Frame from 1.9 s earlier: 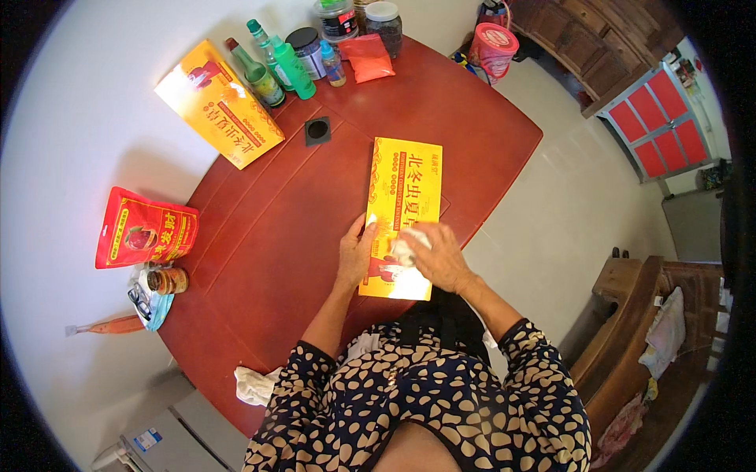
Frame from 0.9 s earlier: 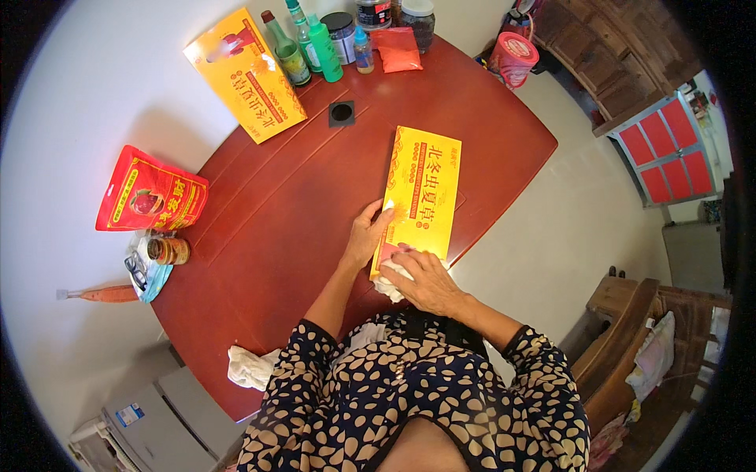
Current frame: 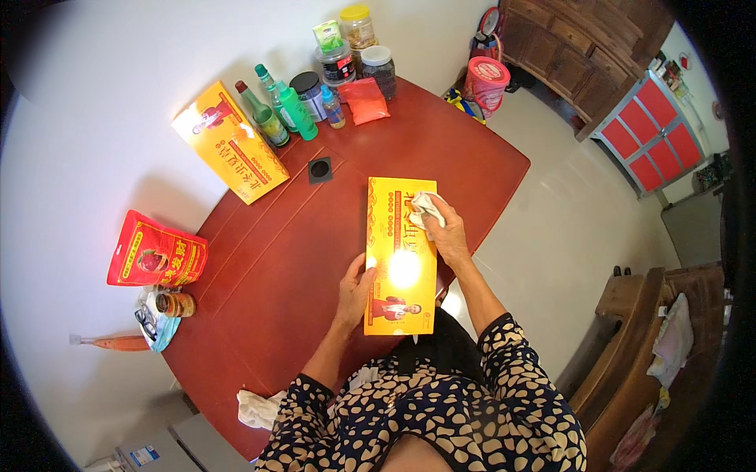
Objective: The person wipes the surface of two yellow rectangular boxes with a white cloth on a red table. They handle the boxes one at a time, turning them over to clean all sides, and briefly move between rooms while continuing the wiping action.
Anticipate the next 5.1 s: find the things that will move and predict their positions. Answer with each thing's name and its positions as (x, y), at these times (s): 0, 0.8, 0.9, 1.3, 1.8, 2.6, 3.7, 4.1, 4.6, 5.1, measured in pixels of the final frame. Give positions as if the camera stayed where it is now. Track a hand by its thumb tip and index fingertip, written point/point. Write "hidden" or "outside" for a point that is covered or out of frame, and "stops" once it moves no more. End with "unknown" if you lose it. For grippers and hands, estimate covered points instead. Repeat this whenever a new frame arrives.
yellow rectangular box: (402, 254) (512, 265) (535, 262) (599, 251) (634, 247) (647, 205) (677, 172) (682, 162) (695, 179) (700, 185)
white cloth: (424, 211) (527, 207) (531, 211) (608, 187) (657, 198) (675, 172) (697, 178) (694, 165) (702, 165) (705, 173)
left hand: (375, 268)/(373, 255) (505, 268)/(496, 225) (526, 264)/(517, 222) (594, 252)/(587, 219) (630, 248)/(628, 219) (641, 206)/(643, 191) (675, 167)/(674, 163) (681, 156)/(680, 156) (694, 175)/(693, 175) (699, 182)/(700, 184)
right hand: (426, 216)/(425, 198) (522, 227)/(527, 195) (532, 227)/(536, 195) (603, 205)/(612, 176) (647, 210)/(663, 189) (677, 179)/(674, 172) (694, 181)/(700, 176) (691, 166)/(696, 161) (699, 167)/(702, 161) (703, 172)/(704, 172)

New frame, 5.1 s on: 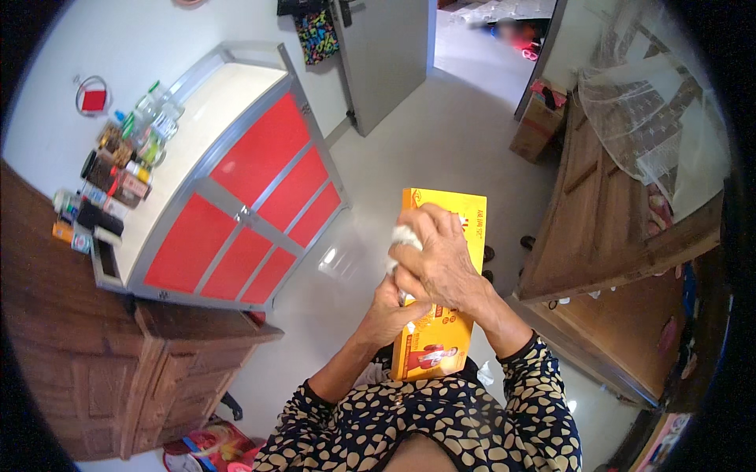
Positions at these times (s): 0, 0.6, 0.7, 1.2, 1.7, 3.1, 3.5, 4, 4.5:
yellow rectangular box: (439, 289) (433, 178) (435, 159) (451, 90) (458, 58) (494, 18) (485, 21) (489, 23) (479, 12)
white cloth: (404, 244) (421, 135) (438, 113) (480, 71) (476, 24) (496, 6) (478, 5) (484, 16) (472, 7)
left hand: (433, 304)/(426, 265) (422, 187)/(418, 153) (425, 165)/(419, 136) (438, 85)/(435, 82) (445, 50)/(444, 53) (490, 14)/(486, 14) (472, 12)/(474, 18) (475, 15)/(481, 21) (464, 4)/(472, 10)
right hand: (403, 268)/(404, 250) (422, 149)/(416, 120) (438, 125)/(436, 98) (481, 71)/(481, 61) (476, 21)/(475, 21) (494, 10)/(492, 3) (478, 8)/(475, 2) (484, 19)/(480, 12) (473, 11)/(470, 5)

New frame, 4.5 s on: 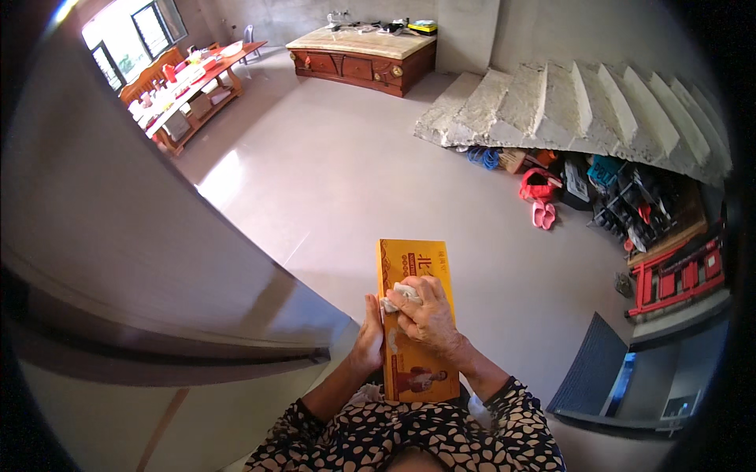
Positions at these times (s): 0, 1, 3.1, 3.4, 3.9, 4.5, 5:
yellow rectangular box: (418, 322) (412, 162) (267, 84) (264, 78) (265, 74) (265, 73) (262, 79)
white cloth: (400, 297) (378, 124) (226, 87) (225, 86) (225, 85) (233, 92) (269, 76)
left hand: (366, 294)/(405, 292) (373, 157)/(385, 158) (259, 86)/(249, 97) (257, 80)/(248, 90) (260, 75)/(252, 88) (257, 75)/(248, 89) (252, 81)/(248, 98)
right hand: (402, 315)/(389, 294) (380, 138)/(369, 120) (233, 90)/(223, 89) (225, 84)/(219, 87) (225, 83)/(224, 89) (240, 92)/(225, 91) (285, 78)/(267, 78)

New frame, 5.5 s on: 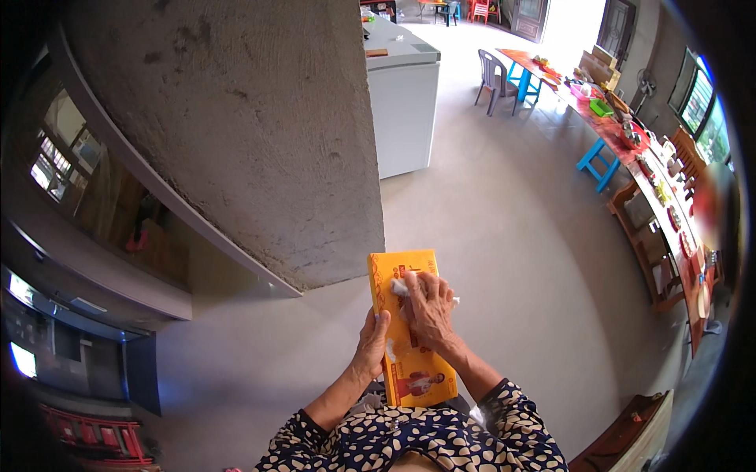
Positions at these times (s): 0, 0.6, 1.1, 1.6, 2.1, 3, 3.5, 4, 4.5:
yellow rectangular box: (413, 330) (382, 325) (322, 330) (329, 335) (323, 336) (310, 329) (306, 325) (324, 320) (333, 299)
white cloth: (410, 290) (378, 341) (317, 337) (323, 341) (318, 342) (318, 337) (286, 305) (273, 289) (310, 230)
left hand: (384, 311)/(392, 299) (370, 321)/(359, 300) (303, 320)/(298, 302) (306, 325)/(303, 312) (299, 327)/(294, 317) (296, 328)/(284, 317) (281, 331)/(279, 319) (311, 324)/(292, 306) (323, 304)/(304, 271)
right hand: (409, 304)/(407, 274) (405, 322)/(409, 287) (630, 321)/(678, 295) (656, 256)/(694, 228) (649, 222)/(681, 194) (304, 308)/(287, 279) (285, 296)/(272, 284) (270, 287)/(258, 276) (290, 217)/(290, 214)

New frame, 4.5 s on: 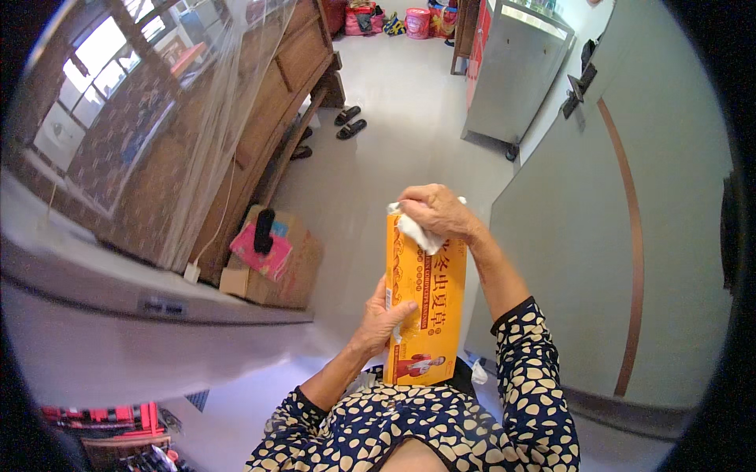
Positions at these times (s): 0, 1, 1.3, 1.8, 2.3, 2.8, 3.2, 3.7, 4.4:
yellow rectangular box: (425, 300) (427, 284) (422, 286) (430, 278) (434, 273) (432, 278) (402, 259) (377, 169) (318, 106)
white cloth: (421, 227) (463, 302) (455, 279) (469, 349) (426, 325) (422, 207) (372, 210) (373, 189) (345, 92)
left hand: (416, 302)/(402, 267) (408, 278)/(404, 251) (402, 280)/(400, 254) (410, 263)/(412, 241) (411, 261)/(413, 238) (391, 252)/(414, 240) (329, 234)/(381, 226) (347, 154)/(362, 157) (296, 106)/(308, 109)
right hand: (405, 209)/(403, 207) (474, 283)/(460, 281) (464, 266)/(450, 264) (475, 344)/(477, 331) (416, 338)/(409, 319) (422, 219)/(412, 197) (366, 230)/(347, 203) (366, 214)/(346, 193) (332, 90)/(347, 96)

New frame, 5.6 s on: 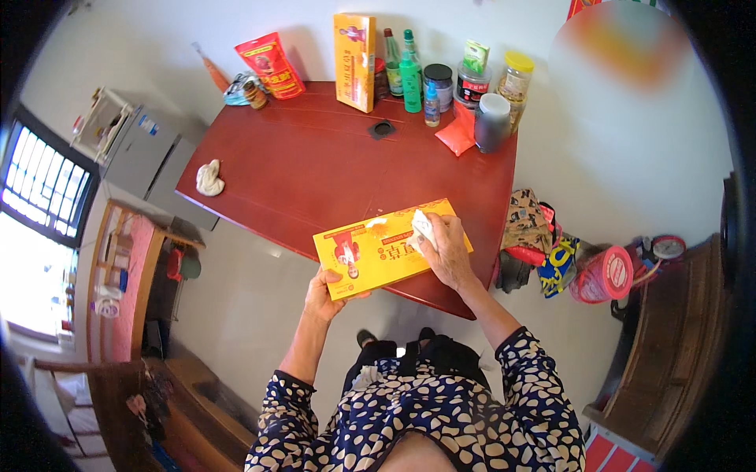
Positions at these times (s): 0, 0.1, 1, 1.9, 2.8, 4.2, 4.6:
yellow rectangular box: (392, 249) (391, 243) (391, 226) (384, 225) (391, 224) stops
white cloth: (422, 231) (418, 230) (351, 206) (430, 205) (347, 217) (416, 243) (365, 231)
left hand: (338, 276)/(345, 251) (336, 269)/(343, 245) (329, 214)/(347, 216) (329, 208)/(344, 211) (339, 202)/(357, 209) (344, 203)/(360, 210) (345, 205)/(359, 212)
right hand: (421, 242)/(429, 216) (418, 239)/(425, 216) (336, 208)/(348, 189) (426, 200)/(440, 187) (340, 220)/(352, 202) (416, 258)/(428, 244) (367, 244)/(374, 231)

